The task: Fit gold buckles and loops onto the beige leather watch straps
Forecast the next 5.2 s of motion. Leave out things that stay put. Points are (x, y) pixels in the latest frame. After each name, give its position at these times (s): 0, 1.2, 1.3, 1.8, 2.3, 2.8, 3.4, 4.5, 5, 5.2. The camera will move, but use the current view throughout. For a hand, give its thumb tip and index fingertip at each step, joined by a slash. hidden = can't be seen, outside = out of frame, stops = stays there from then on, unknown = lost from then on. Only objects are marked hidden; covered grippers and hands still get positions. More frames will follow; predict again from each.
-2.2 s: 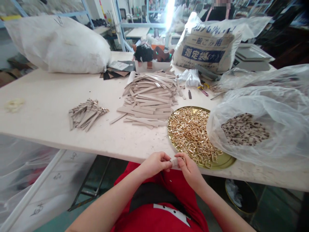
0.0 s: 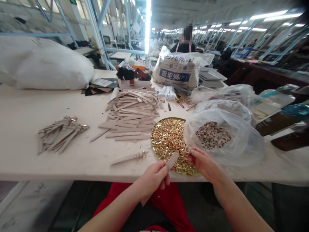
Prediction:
beige leather strap: (161, 177) (148, 188) (149, 188) (150, 192) (150, 188) (149, 188) (148, 195) (151, 181) (151, 180) (150, 173)
small beige leather loop: (187, 150) (168, 162) (167, 161) (166, 164) (166, 164) (163, 171) (164, 173) hidden hidden hidden
gold buckle: hidden hidden hidden hidden hidden hidden hidden hidden (176, 154) (167, 161)
left hand: (169, 167)/(171, 174) (158, 175)/(161, 177) (159, 175)/(161, 178) (160, 180)/(162, 180) (159, 170)/(165, 176) (158, 178)/(160, 189) (157, 185)/(160, 187) (158, 167)/(158, 176) (160, 167)/(159, 174) (162, 163)/(159, 167)
right hand: (191, 150)/(187, 152) (169, 160)/(170, 162) (168, 160)/(169, 162) (167, 163)/(166, 160) (169, 163)/(168, 159) (165, 171)/(163, 168) (164, 169)/(164, 169) (182, 157)/(179, 156) (176, 155)/(175, 157) (170, 162)/(169, 163)

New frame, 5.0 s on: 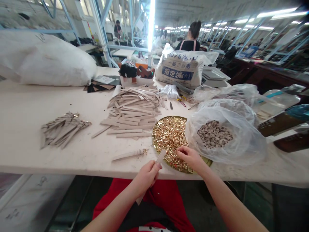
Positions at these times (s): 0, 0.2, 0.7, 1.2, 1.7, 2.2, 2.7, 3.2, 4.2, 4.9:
beige leather strap: (152, 175) (151, 169) (151, 168) (154, 173) (150, 177) (150, 177) (150, 175) (151, 171) (157, 168) (153, 160)
gold buckle: (177, 151) (168, 158) (163, 163) (160, 167) (157, 171) (154, 170) (155, 172) (153, 168) hidden hidden
small beige leather loop: hidden hidden hidden hidden hidden hidden hidden hidden (198, 132) (169, 151)
left hand: (161, 163)/(160, 170) (163, 159)/(160, 163) (159, 165)/(158, 167) (159, 171)/(158, 176) (160, 170)/(157, 177) (158, 171)/(155, 178) (157, 170)/(153, 176) (158, 171)/(151, 178) (164, 165)/(164, 170) (159, 156)/(159, 159)
right hand: (177, 152)/(176, 155) (171, 159)/(170, 160) (166, 162)/(165, 162) (163, 165)/(163, 161) (161, 167)/(159, 167) (159, 173)/(157, 167) (158, 170)/(157, 167) (159, 170)/(162, 170) (201, 133)/(200, 134) (171, 151)/(171, 154)

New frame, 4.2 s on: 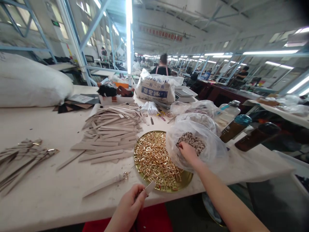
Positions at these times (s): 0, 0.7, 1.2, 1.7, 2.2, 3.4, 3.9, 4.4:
beige leather strap: (139, 197) (133, 188) (131, 193) (132, 195) (131, 195) (134, 204) stops
small beige leather loop: (178, 146) (149, 173) (144, 183) (142, 186) hidden hidden hidden hidden
left hand: (146, 191)/(146, 197) (139, 181)/(140, 184) (137, 189)/(136, 197) (139, 192)/(139, 197) (136, 194)/(133, 193) (140, 202)/(141, 207) (137, 204)/(139, 210) (139, 206)/(142, 204)
right hand: (180, 147)/(179, 148) (151, 173)/(151, 176) (146, 181)/(147, 178) (142, 188)/(143, 184) (150, 179)/(143, 187) (143, 192)/(144, 186) (141, 198)/(142, 192) (143, 197)/(145, 194)

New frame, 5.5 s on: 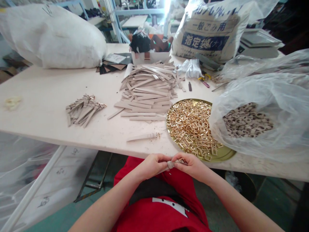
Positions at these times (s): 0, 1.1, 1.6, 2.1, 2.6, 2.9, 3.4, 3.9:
beige leather strap: (165, 166) (165, 161) (164, 161) (163, 164) (140, 131) stops
beige leather strap: hidden hidden hidden hidden hidden hidden (166, 167) (168, 159)
left hand: (172, 166)/(176, 164) (169, 162)/(166, 171) (172, 165)/(168, 170) (171, 164)/(169, 173) (147, 132)/(148, 131) (146, 119)/(146, 119) (166, 152)/(169, 153) (180, 151)/(181, 154)
right hand: (175, 165)/(172, 164) (175, 157)/(171, 154) (175, 157)/(171, 154) (174, 161)/(168, 156) (163, 140)/(162, 132) (163, 145)/(160, 141) (178, 136)/(169, 140) (222, 128)/(220, 130)

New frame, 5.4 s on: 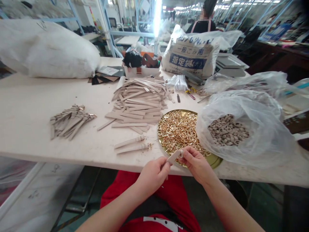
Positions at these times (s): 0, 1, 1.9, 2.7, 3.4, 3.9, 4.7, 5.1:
beige leather strap: (164, 169) (157, 169) (154, 169) (158, 170) (160, 170) (160, 168) (162, 167) (159, 162)
small beige leather loop: (182, 153) (171, 156) hidden hidden hidden hidden hidden hidden
gold buckle: hidden hidden (167, 159) (164, 161) (166, 166) (164, 164) (165, 163) (163, 160)
left hand: (169, 163)/(172, 171) (164, 161)/(166, 164) (165, 158)/(166, 159) (164, 167)/(165, 170) (166, 165)/(163, 171) (164, 166)/(160, 172) (171, 166)/(165, 172) (168, 162)/(164, 163)
right hand: (183, 152)/(184, 155) (172, 157)/(170, 160) (166, 163)/(164, 154) (164, 162)/(163, 158) (169, 160)/(168, 164) (166, 166)/(168, 169) (168, 165)/(170, 164) (169, 167)/(168, 167)

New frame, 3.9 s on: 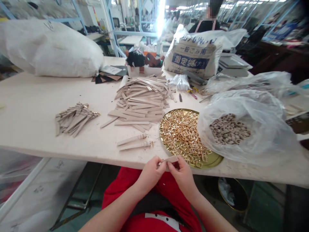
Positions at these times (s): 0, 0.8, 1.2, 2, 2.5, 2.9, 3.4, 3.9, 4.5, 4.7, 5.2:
beige leather strap: (161, 164) (163, 164) (160, 158) (162, 163) (161, 156) (160, 159) (160, 164) (155, 164) (156, 168) (158, 168) (158, 174)
gold buckle: (165, 161) (166, 160) (164, 156) hidden hidden hidden hidden (166, 163) (167, 162) (174, 161) (173, 171)
small beige leather loop: hidden hidden hidden hidden (176, 147) (172, 152) (169, 157) hidden hidden hidden hidden
left hand: (165, 163)/(161, 168) (172, 162)/(166, 169) (169, 159)/(165, 160) (171, 160)/(167, 167) (169, 153)/(169, 160) (166, 157)/(167, 164) (166, 162)/(167, 161) (162, 162)/(160, 162) (164, 169)/(161, 167) (165, 171)/(162, 167) (163, 172)/(162, 169)
right hand: (167, 163)/(169, 165) (169, 161)/(171, 161) (170, 163)/(169, 163) (229, 130)/(226, 132) (179, 148)/(176, 148) (175, 150)/(173, 153) (171, 156)/(168, 156) (168, 160)/(165, 160) (167, 163)/(168, 167) (166, 161)/(170, 159) (165, 171)/(165, 172)

